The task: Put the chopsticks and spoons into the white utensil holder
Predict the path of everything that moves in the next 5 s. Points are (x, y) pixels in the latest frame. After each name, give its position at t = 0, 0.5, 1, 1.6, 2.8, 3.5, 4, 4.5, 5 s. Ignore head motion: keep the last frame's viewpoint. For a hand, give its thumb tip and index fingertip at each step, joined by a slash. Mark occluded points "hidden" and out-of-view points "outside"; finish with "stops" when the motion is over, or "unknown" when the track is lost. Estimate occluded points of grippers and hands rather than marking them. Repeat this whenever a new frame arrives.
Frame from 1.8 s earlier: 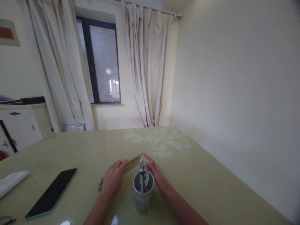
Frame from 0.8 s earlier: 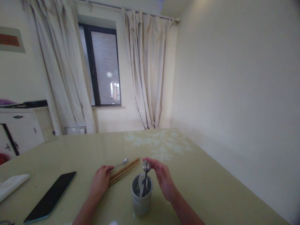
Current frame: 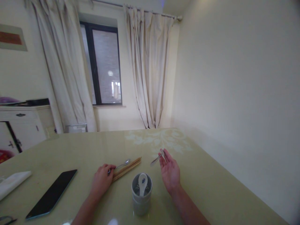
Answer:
white ceramic spoon: (142, 184) (142, 184) (142, 184) (142, 184) (142, 183) (142, 185) (143, 183) (152, 162) (146, 164)
metal spoon: (157, 157) (159, 158) (154, 160) (145, 166) (117, 164) (121, 163) (114, 169) stops
left hand: (112, 168)/(115, 168) (123, 173)/(122, 169) (126, 172)/(124, 169) (134, 172)/(138, 170) (112, 166)/(114, 165) (120, 162)/(124, 163) (137, 168)/(148, 176) unknown
right hand: (169, 156)/(165, 150) (162, 159)/(164, 155) (158, 159)/(160, 155) (150, 162)/(151, 162) (142, 176)/(144, 172) (145, 176)/(145, 175) (145, 173)/(145, 174) (158, 157)/(157, 159) (153, 160)/(155, 161)

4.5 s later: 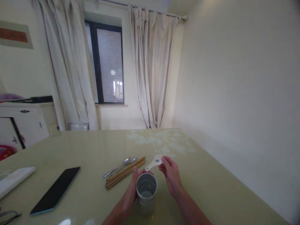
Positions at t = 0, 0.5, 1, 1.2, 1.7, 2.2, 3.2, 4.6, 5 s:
white utensil holder: (147, 194) (147, 194) (147, 194) (147, 194) (147, 194) (147, 194) (146, 190) (145, 187) (144, 187)
white ceramic spoon: (155, 162) (149, 163) (131, 156) (117, 154) (114, 161) stops
right hand: (161, 157)/(160, 159) (156, 160)/(158, 162) (155, 160)/(154, 162) (156, 159)/(154, 163) (155, 161)/(153, 164) (156, 161)/(154, 165) (149, 205)/(142, 175) (147, 199)/(142, 174) (146, 198)/(142, 174)

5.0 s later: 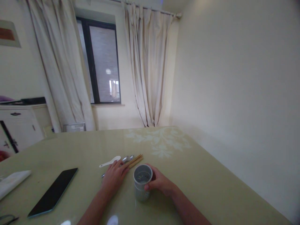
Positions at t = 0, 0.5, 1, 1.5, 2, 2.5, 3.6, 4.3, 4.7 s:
wooden chopstick: hidden hidden hidden hidden hidden hidden (162, 145) (146, 163) (146, 163)
wooden chopstick: hidden hidden hidden hidden hidden hidden hidden (131, 165) (140, 165)
left hand: (126, 168)/(128, 165) (127, 168)/(130, 162) (126, 168)/(129, 165) (126, 168)/(126, 165) (125, 169)/(127, 165) (125, 171)/(126, 172) (123, 169)/(124, 169) (128, 168)/(129, 171) (136, 174)/(139, 167)
right hand: (144, 193)/(140, 171) (144, 194)/(140, 171) (144, 197)/(139, 172) (147, 201)/(140, 173) (145, 204)/(139, 175) (144, 205)/(139, 174) (185, 149)/(170, 140) (167, 157)/(155, 158) (158, 157)/(145, 159)

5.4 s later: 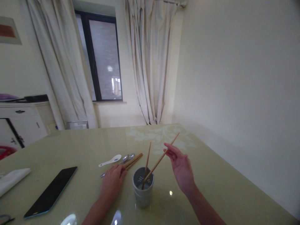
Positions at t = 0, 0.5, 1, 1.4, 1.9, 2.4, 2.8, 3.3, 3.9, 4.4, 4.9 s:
wooden chopstick: (161, 158) (149, 164) stops
wooden chopstick: hidden (135, 165) (145, 164) (176, 154) (159, 159) (153, 164) stops
wooden chopstick: hidden hidden hidden hidden (130, 164) (131, 167) (145, 165) (172, 155) (156, 164) stops
wooden chopstick: hidden hidden hidden hidden hidden hidden hidden hidden (132, 167) (152, 157) (173, 154)
left hand: (124, 170)/(125, 172) (131, 167)/(133, 168) (139, 173)/(144, 168) (123, 168)/(125, 169) (122, 170)/(123, 172) (124, 170)/(125, 172) (137, 171)/(141, 170) (121, 169)/(122, 170) (126, 170)/(128, 172) (131, 167)/(135, 167) (123, 170)/(125, 171)
right hand: (186, 153)/(169, 146) (165, 169)/(152, 155) (163, 158)/(149, 158) (195, 149)/(180, 141) (179, 161)/(164, 146) (165, 171)/(160, 152) (157, 160)/(148, 158) (181, 148)/(186, 143) (162, 157)/(160, 160) (163, 154)/(163, 151) (184, 147)/(187, 145)

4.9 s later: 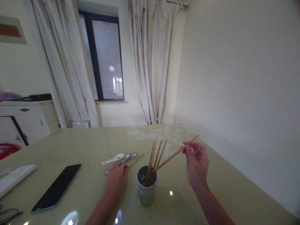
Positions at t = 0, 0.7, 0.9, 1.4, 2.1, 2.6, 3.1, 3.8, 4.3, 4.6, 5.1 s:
white ceramic spoon: (114, 159) (114, 159) (114, 159) (114, 159) (114, 159) (114, 159) (114, 159) (114, 159) (116, 158) (119, 159) (155, 162)
metal spoon: (130, 158) (130, 158) (130, 158) (129, 159) (151, 165) (181, 157) (152, 161) stops
metal spoon: (125, 159) (125, 159) (125, 159) (125, 159) (125, 159) (124, 160) (131, 160) (161, 152) (153, 166) stops
wooden chopstick: (176, 154) (160, 163) (160, 163) (160, 163) (160, 163) (160, 163) hidden hidden hidden hidden hidden
wooden chopstick: (132, 164) (153, 163) (161, 157) (171, 159) (162, 176) stops
left hand: (126, 168)/(127, 170) (144, 174)/(148, 172) (133, 166)/(137, 165) (120, 168)/(123, 168) (142, 171)/(144, 173) (117, 167)/(118, 164) (125, 165)/(126, 168) (138, 165)/(141, 165) (110, 165)/(114, 160) (114, 162)/(118, 163) (142, 165)/(144, 164)
right hand: (186, 146)/(189, 144) (157, 158)/(155, 163) (170, 150)/(167, 153) (181, 149)/(178, 143) (157, 158)/(156, 161) (191, 146)/(188, 144) (165, 157)/(164, 160) (170, 149)/(167, 153) (165, 157)/(161, 164) (159, 157)/(157, 167) (157, 157)/(154, 161)

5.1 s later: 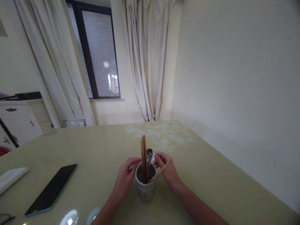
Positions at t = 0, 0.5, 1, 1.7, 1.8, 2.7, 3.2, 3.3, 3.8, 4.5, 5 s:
white utensil holder: (146, 182) (147, 182) (148, 181) (151, 178) (152, 178) (157, 164) (185, 147) (185, 147) (188, 149) (188, 149) (185, 147)
white ceramic spoon: (153, 158) (168, 150) (152, 172) (155, 171) (157, 173) (160, 159) (188, 142) (188, 143) (191, 143) (191, 143) (187, 142)
metal spoon: (149, 156) (148, 156) (146, 155) (151, 153) (154, 152) (161, 145) (192, 135) (192, 135) (195, 135) (195, 135) (193, 134)
metal spoon: (150, 162) (152, 160) (153, 159) (158, 158) (161, 159) (166, 152) (195, 141) (195, 141) (198, 142) (198, 142) (194, 140)
wooden chopstick: (160, 172) (160, 170) (160, 168) (160, 158) (154, 157) hidden hidden hidden hidden hidden hidden
right hand: (154, 154)/(152, 157) (179, 144)/(176, 142) (168, 155)/(159, 154) (162, 156)/(162, 149) (157, 159)/(158, 152) (151, 163)/(156, 151) (180, 142)/(187, 140) (180, 142)/(187, 140) (152, 173)/(151, 154) (162, 154)/(166, 144) (179, 144)/(189, 141)

